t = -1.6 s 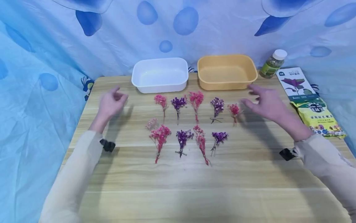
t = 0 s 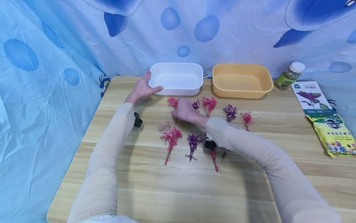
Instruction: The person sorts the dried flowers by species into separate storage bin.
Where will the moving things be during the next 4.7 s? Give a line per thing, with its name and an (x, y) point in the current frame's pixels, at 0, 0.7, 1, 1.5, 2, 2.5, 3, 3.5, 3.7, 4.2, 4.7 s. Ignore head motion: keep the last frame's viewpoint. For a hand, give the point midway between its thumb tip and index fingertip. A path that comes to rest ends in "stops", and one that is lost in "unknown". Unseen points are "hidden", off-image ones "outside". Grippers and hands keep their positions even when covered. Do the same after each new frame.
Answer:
pink dried flower bunch: (173, 103) (171, 103) (169, 104) (170, 100) (174, 85) (173, 74) (168, 73) (168, 77) (167, 79) (171, 86) (171, 86)
right hand: (171, 110) (171, 110) (171, 111) (169, 104) (176, 89) (176, 76) (170, 71) (170, 74) (169, 75) (172, 74) (202, 89)

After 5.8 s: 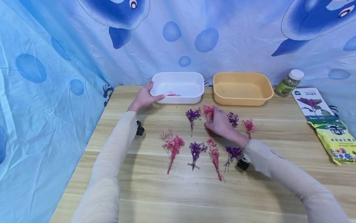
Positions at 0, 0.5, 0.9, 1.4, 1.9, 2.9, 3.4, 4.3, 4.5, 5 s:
pink dried flower bunch: (209, 114) (209, 113) (210, 113) (209, 113) (210, 107) (208, 99) (197, 87) (182, 77) (180, 78) (176, 83)
right hand: (207, 116) (209, 115) (209, 117) (206, 116) (211, 111) (208, 101) (200, 92) (184, 79) (182, 80) (180, 85)

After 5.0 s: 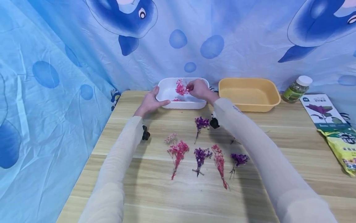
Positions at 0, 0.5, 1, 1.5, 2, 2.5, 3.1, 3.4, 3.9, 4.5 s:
pink dried flower bunch: (182, 89) (180, 91) (180, 97) stops
small pink dried flower bunch: (256, 132) (256, 132) (256, 132) (256, 132) (256, 132) (256, 132) (257, 132) (257, 132) (259, 132) (263, 127)
right hand: (186, 90) (183, 92) (182, 92) (197, 83) (250, 104) (264, 131) (256, 132) (254, 132) (256, 133) (258, 127)

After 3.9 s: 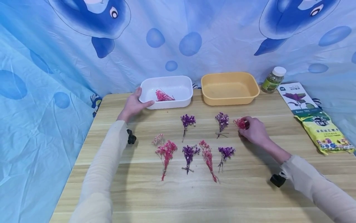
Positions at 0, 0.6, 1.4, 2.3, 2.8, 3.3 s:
small pink dried flower bunch: (241, 124) (244, 118) (216, 98) (183, 85) (175, 86) (171, 89)
right hand: (239, 125) (241, 119) (213, 99) (179, 86) (172, 87) (170, 88)

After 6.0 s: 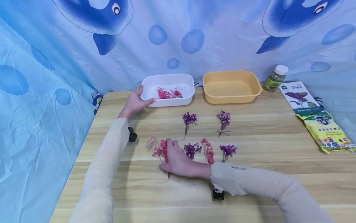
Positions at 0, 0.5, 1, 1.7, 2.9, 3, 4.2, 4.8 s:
pink dried flower bunch with pale sprig: (161, 151) (160, 150) (161, 146) (163, 155) (173, 114) (174, 108) (171, 79) (168, 91)
right hand: (159, 155) (160, 156) (161, 150) (168, 150) (181, 117) (183, 110) (176, 80) (175, 81)

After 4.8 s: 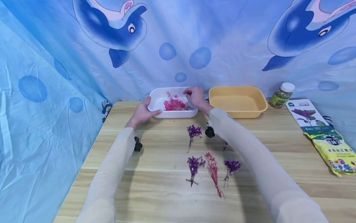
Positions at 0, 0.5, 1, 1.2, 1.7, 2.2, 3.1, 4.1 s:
slender pink dried flower bunch: (212, 170) (212, 170) (212, 170) (212, 170) (212, 170) (212, 170) (215, 170) (223, 156)
right hand: (182, 94) (194, 92) (203, 113) (208, 125) (217, 150) (214, 172) (211, 173) (215, 156)

